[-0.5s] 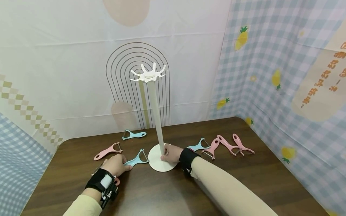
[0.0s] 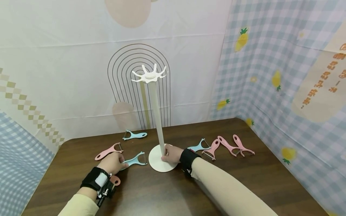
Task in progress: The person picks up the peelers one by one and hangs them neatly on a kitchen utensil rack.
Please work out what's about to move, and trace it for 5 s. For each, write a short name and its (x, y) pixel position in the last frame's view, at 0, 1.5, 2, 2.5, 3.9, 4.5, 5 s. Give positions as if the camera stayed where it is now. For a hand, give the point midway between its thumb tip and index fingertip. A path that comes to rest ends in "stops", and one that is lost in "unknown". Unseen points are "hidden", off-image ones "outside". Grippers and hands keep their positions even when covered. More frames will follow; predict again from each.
light blue peeler: (134, 161) (132, 115) (133, 102) (135, 99) (142, 97) stops
left hand: (127, 165) (125, 106) (127, 90) (129, 84) (133, 97) (113, 143) (107, 154)

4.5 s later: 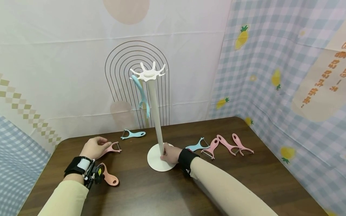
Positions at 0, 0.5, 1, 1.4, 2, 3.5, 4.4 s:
pink peeler: (110, 149) (109, 150) (109, 150) (109, 151) (109, 151) (123, 108) (138, 73)
left hand: (111, 142) (105, 153) (104, 155) (105, 157) (106, 158) (126, 109) (142, 80)

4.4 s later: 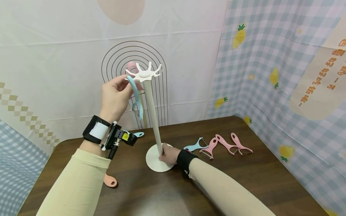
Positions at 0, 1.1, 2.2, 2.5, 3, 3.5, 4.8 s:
pink peeler: (135, 73) (139, 77) (141, 84) stops
light blue peeler: (137, 134) (137, 134) (137, 134) (137, 134) (134, 134) (132, 136) (133, 146)
left hand: (138, 81) (142, 82) (135, 126) (133, 135) (138, 137) (136, 142) (130, 149)

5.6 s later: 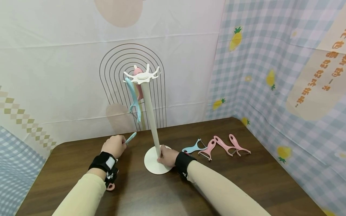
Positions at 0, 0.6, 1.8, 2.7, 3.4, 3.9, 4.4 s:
light blue peeler: (128, 140) (124, 106) (123, 86) (129, 89) stops
left hand: (128, 144) (123, 110) (124, 91) (129, 96) (126, 127) (115, 167) (107, 179)

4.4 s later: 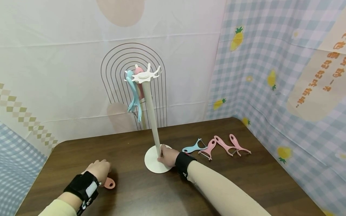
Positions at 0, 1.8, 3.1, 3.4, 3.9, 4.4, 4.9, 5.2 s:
orange peeler: (108, 182) (109, 176) (129, 105) (135, 103) (137, 101) (138, 104) (140, 104) (141, 103)
left hand: (107, 177) (110, 174) (129, 105) (134, 101) (138, 99) (139, 103) (137, 109) (135, 114)

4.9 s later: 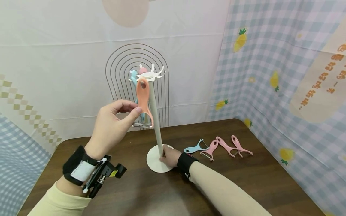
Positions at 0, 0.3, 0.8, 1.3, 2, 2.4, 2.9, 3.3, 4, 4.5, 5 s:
light blue peeler: (196, 148) (196, 148) (196, 148) (193, 150) (191, 149) (190, 150) (187, 149) (186, 146) (170, 87) (161, 72) (157, 71)
left hand: (141, 109) (139, 114) (140, 128) (158, 147) (168, 155) stops
right hand: (162, 156) (164, 157) (179, 148) (193, 147) (195, 151) (197, 150) (195, 150) (194, 146) (175, 90) (166, 76) (163, 78)

